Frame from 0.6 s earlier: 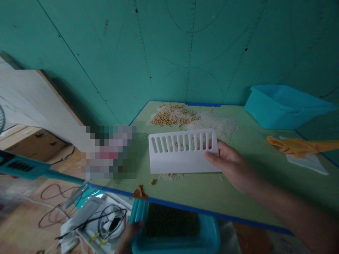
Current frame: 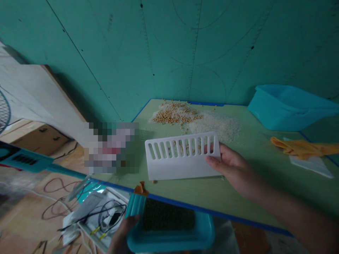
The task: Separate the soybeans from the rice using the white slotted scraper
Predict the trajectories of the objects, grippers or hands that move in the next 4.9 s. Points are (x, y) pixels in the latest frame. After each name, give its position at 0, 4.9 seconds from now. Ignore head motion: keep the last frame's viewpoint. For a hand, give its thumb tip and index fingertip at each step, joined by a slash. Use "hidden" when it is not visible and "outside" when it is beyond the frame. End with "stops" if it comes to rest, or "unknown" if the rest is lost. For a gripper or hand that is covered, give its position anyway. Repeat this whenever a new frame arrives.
white slotted scraper: (183, 156) (204, 151)
right hand: (203, 158)/(198, 151) (222, 152)/(217, 142)

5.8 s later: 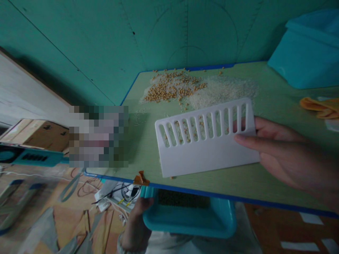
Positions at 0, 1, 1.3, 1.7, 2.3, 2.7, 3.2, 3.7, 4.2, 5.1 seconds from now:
white slotted scraper: (207, 138) (207, 143) (215, 121) (204, 133) (205, 132) (203, 137) (201, 146) (206, 137) (206, 139) (205, 141)
right hand: (233, 136)/(223, 123) (234, 135)/(228, 127) (238, 122)/(234, 109) (230, 128)/(223, 117) (229, 130)/(222, 118) (229, 133)/(220, 121) (230, 138)/(219, 128) (233, 134)/(228, 124) (232, 135)/(226, 126) (232, 136)/(227, 130)

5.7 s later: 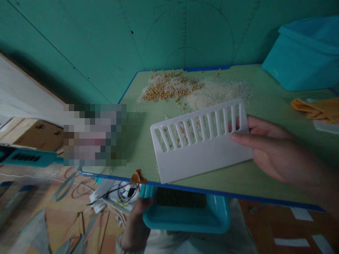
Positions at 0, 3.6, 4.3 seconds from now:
white slotted scraper: (201, 141) (245, 136) (232, 143)
teal tub with dark mesh bottom: (185, 207) hidden (180, 214)
right hand: (228, 135)/(223, 128) (266, 147)/(270, 125) (255, 149)/(257, 134)

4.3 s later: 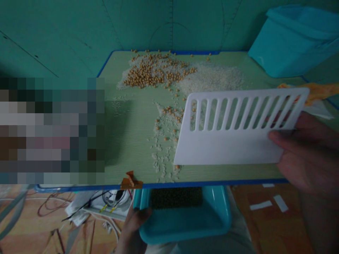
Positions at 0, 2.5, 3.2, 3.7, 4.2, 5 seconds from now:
white slotted scraper: (237, 128) hidden hidden (234, 100) (201, 111) (197, 128)
left hand: (152, 206)/(151, 189) (154, 208)/(148, 178) (155, 207)/(150, 184) (151, 207)/(148, 189) (151, 208)/(148, 189) unknown

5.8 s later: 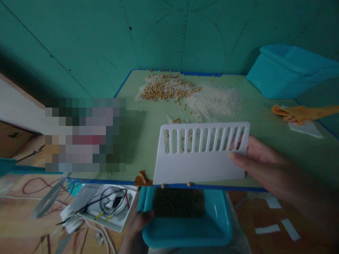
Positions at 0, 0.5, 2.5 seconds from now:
white slotted scraper: (201, 152) (232, 121) (212, 143)
right hand: (228, 153)/(215, 133) (249, 127)/(245, 111) (236, 144)/(226, 129)

